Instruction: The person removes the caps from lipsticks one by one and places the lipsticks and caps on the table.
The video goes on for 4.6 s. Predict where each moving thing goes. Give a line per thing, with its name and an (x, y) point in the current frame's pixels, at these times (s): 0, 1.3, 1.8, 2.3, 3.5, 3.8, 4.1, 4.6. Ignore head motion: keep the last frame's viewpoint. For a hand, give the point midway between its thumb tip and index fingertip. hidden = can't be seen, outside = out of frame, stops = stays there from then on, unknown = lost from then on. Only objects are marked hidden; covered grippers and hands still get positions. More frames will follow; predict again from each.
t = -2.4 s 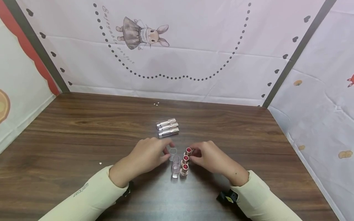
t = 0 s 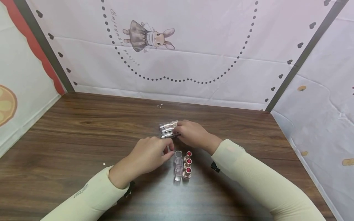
red lipstick with metallic tube: (174, 134) (183, 140) (192, 135) (189, 144) (188, 147) stops
clear plastic lipstick cap: (167, 135) (176, 141) (185, 135) (181, 143) (178, 147) stops
left hand: (165, 152) (167, 152) (166, 148) (172, 142) (175, 148) stops
right hand: (170, 135) (177, 140) (186, 136) (183, 146) (181, 149) stops

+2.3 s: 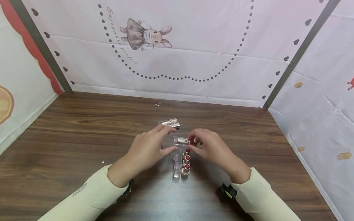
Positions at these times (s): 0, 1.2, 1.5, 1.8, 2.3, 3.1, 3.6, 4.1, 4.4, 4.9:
left hand: (170, 140) (174, 146) stops

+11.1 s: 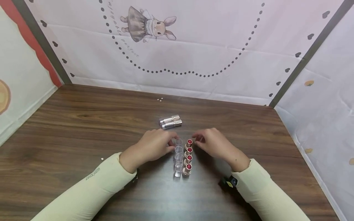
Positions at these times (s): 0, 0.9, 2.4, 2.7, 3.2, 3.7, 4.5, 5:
red lipstick with metallic tube: (175, 123) (174, 124) (181, 127) (182, 128) (184, 129) (192, 126) (188, 135) (187, 136)
clear plastic lipstick cap: (168, 125) (166, 126) (173, 125) (174, 125) (176, 127) (184, 123) (180, 132) (179, 136)
left hand: (170, 144) (167, 144) (166, 141) (166, 142) (166, 139) (165, 131) (174, 132) (176, 136)
right hand: (186, 139) (173, 127) (175, 127) (175, 131) (179, 130) (186, 128) (183, 136) (182, 138)

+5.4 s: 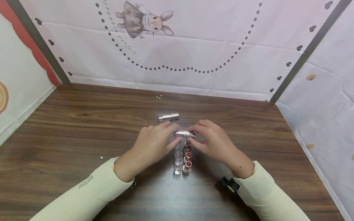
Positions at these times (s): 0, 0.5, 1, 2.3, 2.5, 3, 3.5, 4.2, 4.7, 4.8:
red lipstick with metallic tube: (186, 134) (186, 134) (186, 134) (189, 132) (190, 132) (190, 131) (191, 131) stops
right hand: (181, 135) (181, 135) (181, 134) (183, 133) (184, 133) (185, 132) stops

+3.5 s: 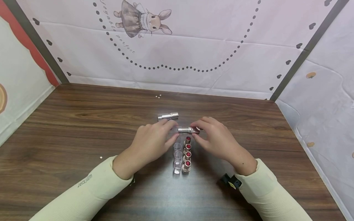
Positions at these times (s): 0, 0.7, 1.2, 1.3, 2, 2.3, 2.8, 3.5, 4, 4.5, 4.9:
left hand: (171, 130) (171, 130) (172, 129) (171, 129) (167, 127) (167, 127) (169, 128) (169, 133) (169, 134) (169, 133) (160, 121)
right hand: (185, 131) (185, 132) (186, 131) (186, 130) (184, 132) (182, 134) (182, 136) stops

